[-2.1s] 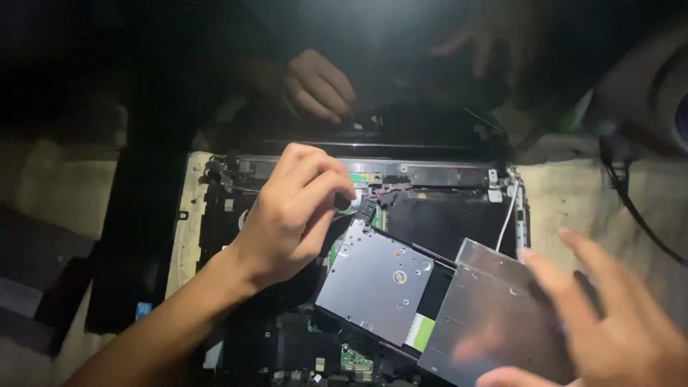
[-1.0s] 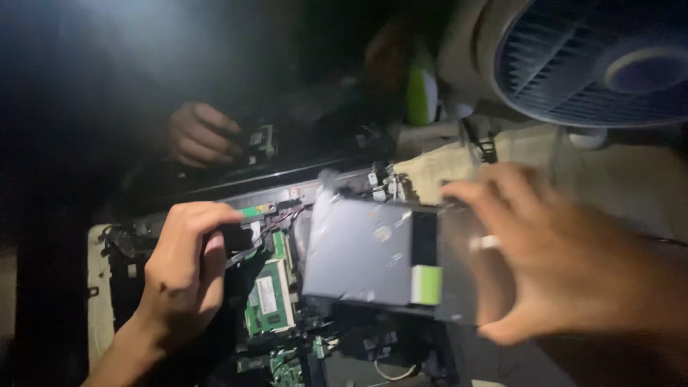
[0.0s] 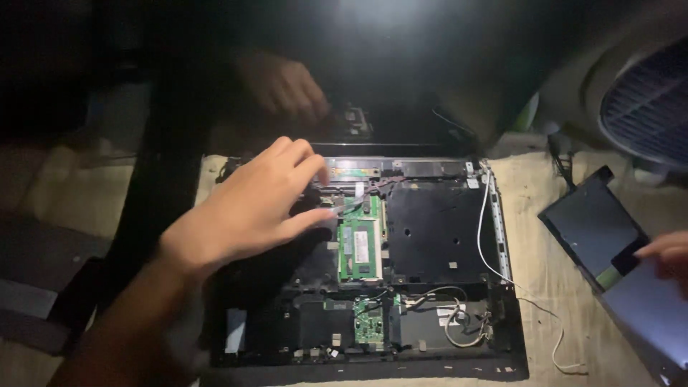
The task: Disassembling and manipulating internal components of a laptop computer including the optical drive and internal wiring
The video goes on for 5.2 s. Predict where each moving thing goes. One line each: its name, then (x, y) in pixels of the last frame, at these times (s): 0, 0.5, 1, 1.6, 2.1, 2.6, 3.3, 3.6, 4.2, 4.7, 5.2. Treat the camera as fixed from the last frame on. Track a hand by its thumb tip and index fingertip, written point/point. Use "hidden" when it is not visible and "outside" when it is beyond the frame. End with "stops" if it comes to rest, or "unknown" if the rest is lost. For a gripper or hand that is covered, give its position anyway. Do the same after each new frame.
small white screwdriver: (474, 209) (422, 182) (401, 181) (368, 202) (381, 202) (370, 201) (320, 253) (294, 280) hidden hidden (282, 283)
left hand: (333, 220)/(320, 191) (321, 214)/(308, 199) (327, 204)/(306, 195) (316, 199)/(305, 195) (315, 198)/(306, 193) (313, 198)/(305, 193) (300, 210)/(313, 201) stops
right hand: (659, 254)/(637, 257) (389, 205)/(399, 200) (385, 175)/(390, 189) (373, 198)/(373, 194) (376, 207)/(367, 193) (374, 209)/(377, 189) (305, 277)/(297, 270) (301, 283)/(299, 275) (293, 281)/(271, 277) (283, 288)/(276, 289) (279, 299)/(295, 284)

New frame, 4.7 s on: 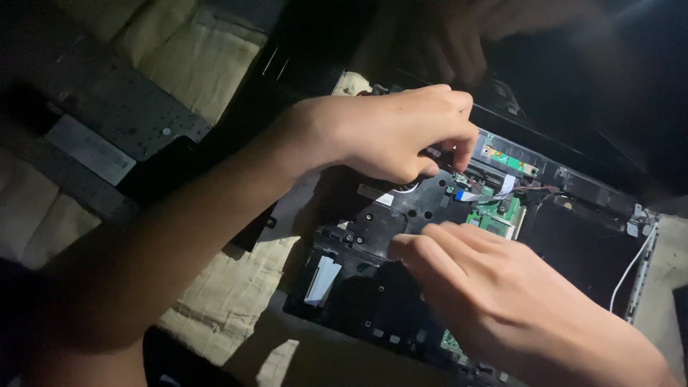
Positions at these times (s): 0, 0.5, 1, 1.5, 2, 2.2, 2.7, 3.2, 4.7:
left hand: (435, 171)/(451, 172) (435, 173)/(450, 173) (436, 171)/(448, 171) (433, 169)/(448, 172) (433, 168)/(449, 173) (436, 168)/(449, 174) (365, 171)/(413, 157) (415, 278)/(411, 251) (404, 264)/(426, 274)
right hand: (422, 266)/(400, 260) (402, 272)/(429, 264) (451, 277)/(420, 273) (443, 284)/(420, 274) (409, 281)/(440, 271) (465, 286)/(415, 267) (403, 251)/(457, 263) (406, 280)/(410, 243) (473, 304)/(446, 262)

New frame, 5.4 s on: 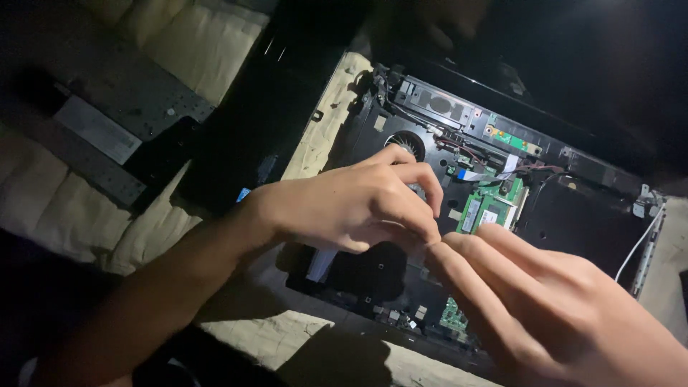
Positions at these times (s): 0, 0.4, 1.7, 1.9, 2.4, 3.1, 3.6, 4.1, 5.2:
small white screwdriver: hidden (424, 243) (425, 240) (422, 237) hidden hidden hidden hidden (393, 195)
left hand: (412, 247)/(431, 256) (419, 261)/(424, 242) (416, 248)/(401, 255) (404, 251)/(425, 243) (377, 215)/(386, 199) (377, 196)/(390, 191) (379, 200)/(394, 189) (382, 200)/(386, 196) (395, 214)/(406, 200)
right hand: (463, 285)/(431, 244) (407, 252)/(450, 275) (436, 253)/(454, 263) (442, 248)/(446, 253) (378, 188)/(384, 186) (400, 199)/(399, 200) (408, 197)/(386, 200) (408, 196)/(407, 215) outside

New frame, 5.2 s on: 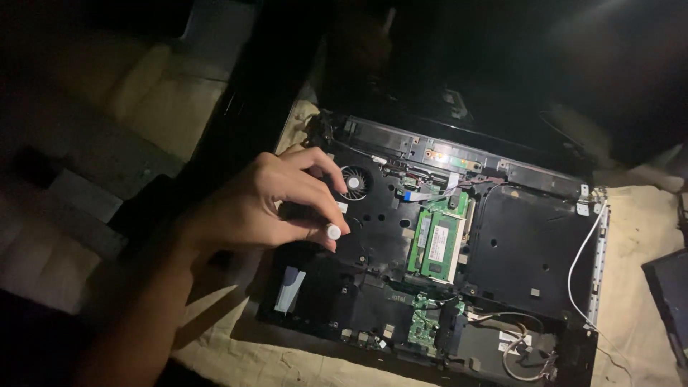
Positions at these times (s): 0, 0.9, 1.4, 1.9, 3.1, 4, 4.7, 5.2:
left hand: (339, 248)/(342, 235) (338, 237)/(341, 239) (337, 247)/(330, 239) (324, 241)/(338, 227) (324, 238)/(327, 229) (320, 251)/(333, 226) (325, 245)/(320, 229) (327, 243)/(323, 224)

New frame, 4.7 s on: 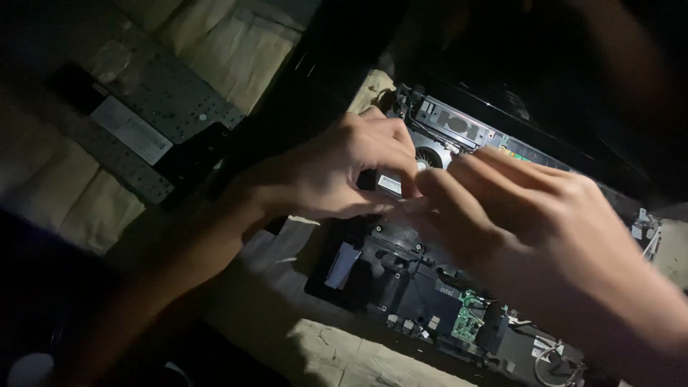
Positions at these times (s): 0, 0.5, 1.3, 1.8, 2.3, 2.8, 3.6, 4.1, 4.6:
left hand: (416, 220)/(409, 203) (404, 219)/(408, 198) (403, 219)/(410, 214) (400, 213)/(407, 201) (407, 217)/(406, 227) (401, 228)/(405, 217) (397, 236)/(402, 221) (396, 231)/(394, 219) (394, 232)/(403, 219)
right hand: (407, 212)/(428, 194) (400, 181)/(445, 220) (425, 193)/(447, 218) (401, 195)/(437, 208) (416, 200)/(404, 169) (383, 205)/(416, 199) (396, 227)/(440, 243) (399, 235)/(415, 227) (401, 227)/(420, 229)

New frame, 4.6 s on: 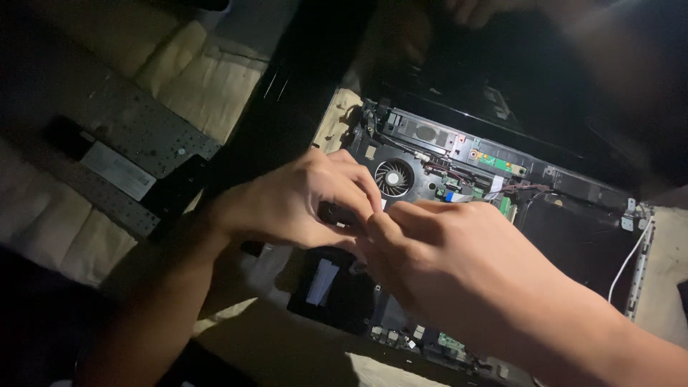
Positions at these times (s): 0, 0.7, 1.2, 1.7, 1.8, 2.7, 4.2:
left hand: (364, 248)/(369, 236) (366, 255)/(362, 249) (364, 256)/(358, 253) (370, 254)/(368, 233) (362, 255)/(381, 241) (365, 244)/(374, 236) (363, 251)/(376, 246)
right hand: (363, 245)/(382, 245) (366, 247)/(400, 277) (377, 285)/(381, 273) (376, 263)/(390, 270) (380, 266)/(388, 273) (370, 283)/(355, 248) (372, 289)/(355, 257)

